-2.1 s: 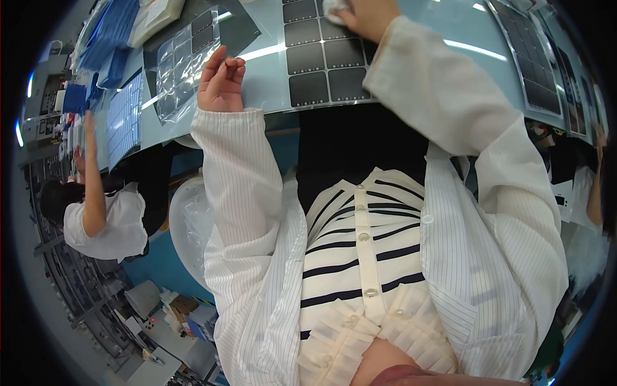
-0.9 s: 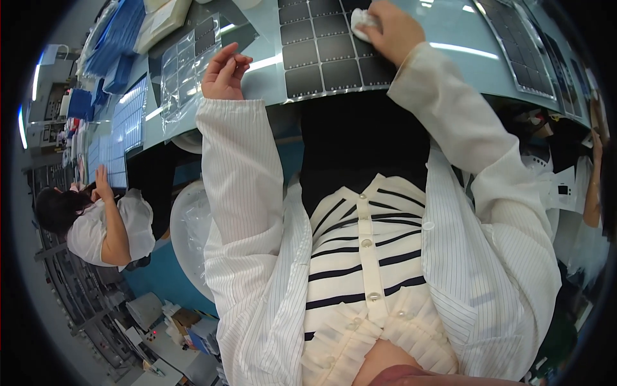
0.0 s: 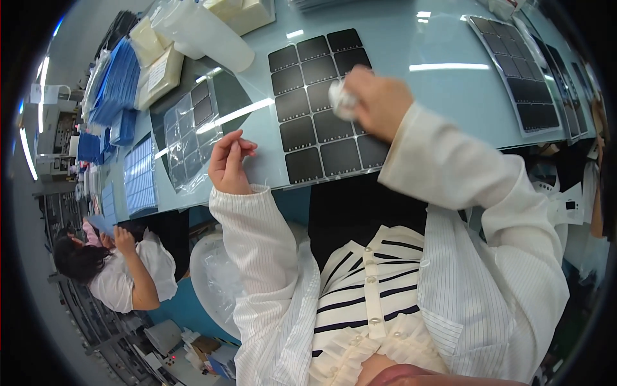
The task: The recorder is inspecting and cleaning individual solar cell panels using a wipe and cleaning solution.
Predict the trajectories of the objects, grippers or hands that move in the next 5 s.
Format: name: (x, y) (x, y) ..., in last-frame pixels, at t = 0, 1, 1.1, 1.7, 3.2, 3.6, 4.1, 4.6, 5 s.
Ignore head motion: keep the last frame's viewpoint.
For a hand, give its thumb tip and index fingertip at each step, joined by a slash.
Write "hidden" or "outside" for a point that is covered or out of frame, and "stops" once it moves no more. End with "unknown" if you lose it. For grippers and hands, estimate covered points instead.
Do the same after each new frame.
crumpled white wipe: (342, 99) (344, 136) (351, 106) (351, 94) (275, 49) (356, 25) (343, 82) (404, 25) (409, 36)
left hand: (235, 144)/(239, 133) (244, 153)/(248, 143) (244, 154)/(249, 144) (250, 163)/(256, 155) (251, 165)/(256, 155) (244, 169)/(249, 159) (241, 162)/(246, 153) (244, 156)/(245, 145) (275, 157)/(276, 124)
right hand: (350, 110)/(348, 96) (366, 129)/(362, 119) (369, 111)/(366, 100) (371, 105)/(356, 88) (288, 57)/(277, 48) (366, 37)/(358, 29) (368, 87)/(358, 77) (408, 31)/(410, 15) (433, 133)/(420, 109)

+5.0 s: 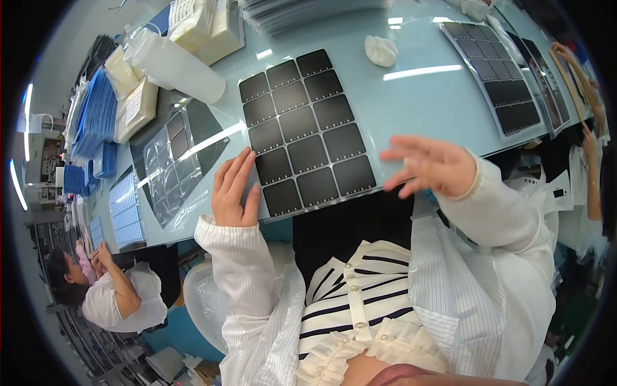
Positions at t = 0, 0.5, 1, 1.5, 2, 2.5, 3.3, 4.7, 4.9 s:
sheet of dark square panels: (298, 124) (290, 133) (326, 122) (512, 72) (493, 73) (493, 68) stops
left hand: (254, 188)/(252, 155) (250, 191)/(242, 158) (231, 177)/(228, 147) (235, 174)/(233, 150) (237, 176)/(237, 156) unknown
right hand: (410, 153)/(397, 128) (340, 209)/(348, 173) (394, 149)/(393, 119) (550, 129)/(556, 119) (533, 111)/(536, 111) (537, 102)/(555, 96) (520, 91)/(528, 85) (523, 59)/(525, 55) outside

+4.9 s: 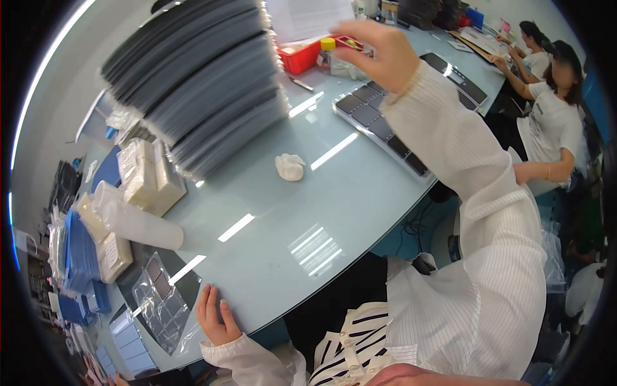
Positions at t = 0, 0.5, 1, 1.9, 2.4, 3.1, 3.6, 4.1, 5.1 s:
sheet of dark square panels: hidden (169, 13) (77, 120) (307, 275) (324, 280) (311, 307) (313, 287) (314, 323) (328, 300)
left hand: (222, 304)/(214, 291) (223, 303)/(216, 291) (218, 301)/(211, 289) (248, 324)/(241, 320) (262, 331)/(255, 328) (250, 345)/(241, 338) (272, 346)/(278, 336) (261, 337)/(268, 339) (263, 341)/(270, 334)
right hand: (340, 53)/(339, 31) (170, 19)/(174, 2) (128, 239)/(111, 219) (356, 193)/(350, 193) (379, 196)/(373, 197) (392, 249)/(378, 235) (363, 256)/(352, 254) (353, 250)/(344, 230) (373, 234)/(379, 238)

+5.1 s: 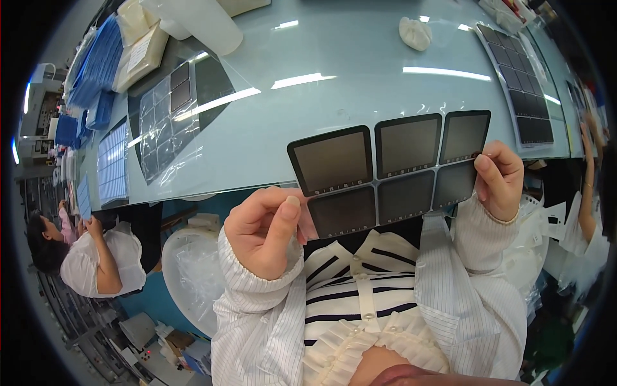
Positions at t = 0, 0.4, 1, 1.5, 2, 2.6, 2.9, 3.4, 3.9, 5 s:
sheet of dark square panels: (405, 193) (401, 197) (392, 198) (351, 202) (347, 201) (352, 200) (371, 188) (358, 188) (387, 194) (438, 169)
left hand: (289, 206)/(302, 201) (284, 209)/(295, 206) (270, 207)/(280, 206) (234, 205)/(244, 205) (226, 202)/(238, 201) (227, 201)/(240, 196) (238, 205)/(256, 199) (244, 208)/(258, 211) (268, 217)/(280, 223) (320, 233)/(319, 235)
right hand: (480, 154)/(479, 163) (483, 160)/(481, 172) (475, 170)/(476, 179) (444, 186)/(449, 193) (438, 188)/(443, 190) (444, 184)/(445, 183) (476, 150)/(472, 150) (485, 141)/(475, 137) (500, 138)/(494, 133) (548, 111)/(541, 81)

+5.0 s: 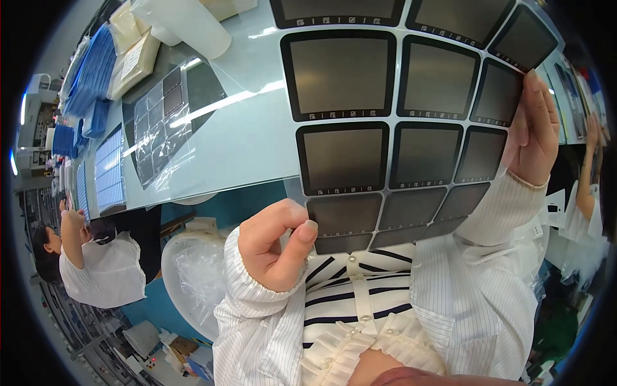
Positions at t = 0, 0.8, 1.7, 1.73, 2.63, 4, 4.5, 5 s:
sheet of dark square panels: (425, 154) (411, 164) (304, 150) (302, 147) (311, 79) (443, 35) (426, 24) (310, 27)
left hand: (310, 227)/(310, 229) (310, 239)/(301, 246) (217, 227)/(231, 221) (214, 226)/(230, 220) (224, 227)/(241, 235) (297, 222)/(303, 217) (276, 231)/(283, 227) (222, 238)/(232, 231)
right hand: (538, 90)/(527, 61) (529, 91)/(518, 60) (476, 33)/(441, 5) (471, 25)/(437, 4) outside unknown

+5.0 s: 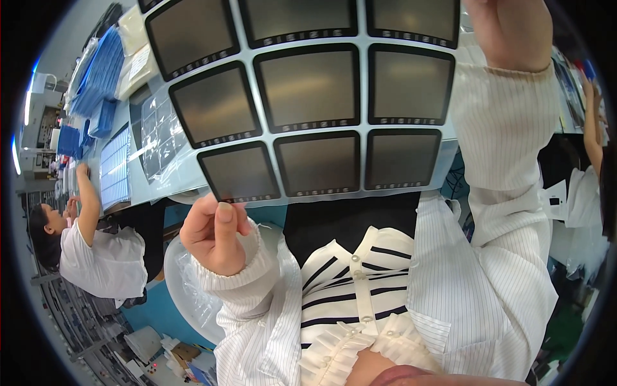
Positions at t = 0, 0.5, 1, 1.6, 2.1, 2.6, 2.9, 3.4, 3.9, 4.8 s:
sheet of dark square panels: (301, 19) (282, 49) (360, 86) (344, 122) (349, 122) (333, 149) (328, 160) (331, 126) (322, 127) (322, 127)
crumpled white wipe: hidden hidden hidden (394, 25) (394, 25) (394, 25) (394, 25) (394, 25) (394, 25) (378, 43)
translucent squeeze bottle: (202, 34) (202, 34) (202, 34) (202, 34) (202, 34) (202, 34) (202, 34) (202, 34) (202, 34) (204, 5)
left hand: (224, 209)/(234, 205) (234, 211)/(204, 163) (260, 188)/(259, 150) (263, 199)/(267, 165) (261, 198)/(266, 165) (255, 216)/(257, 182) (258, 219)/(257, 187) (263, 183)/(242, 148) (246, 173)/(242, 146) (224, 32)/(182, 20)

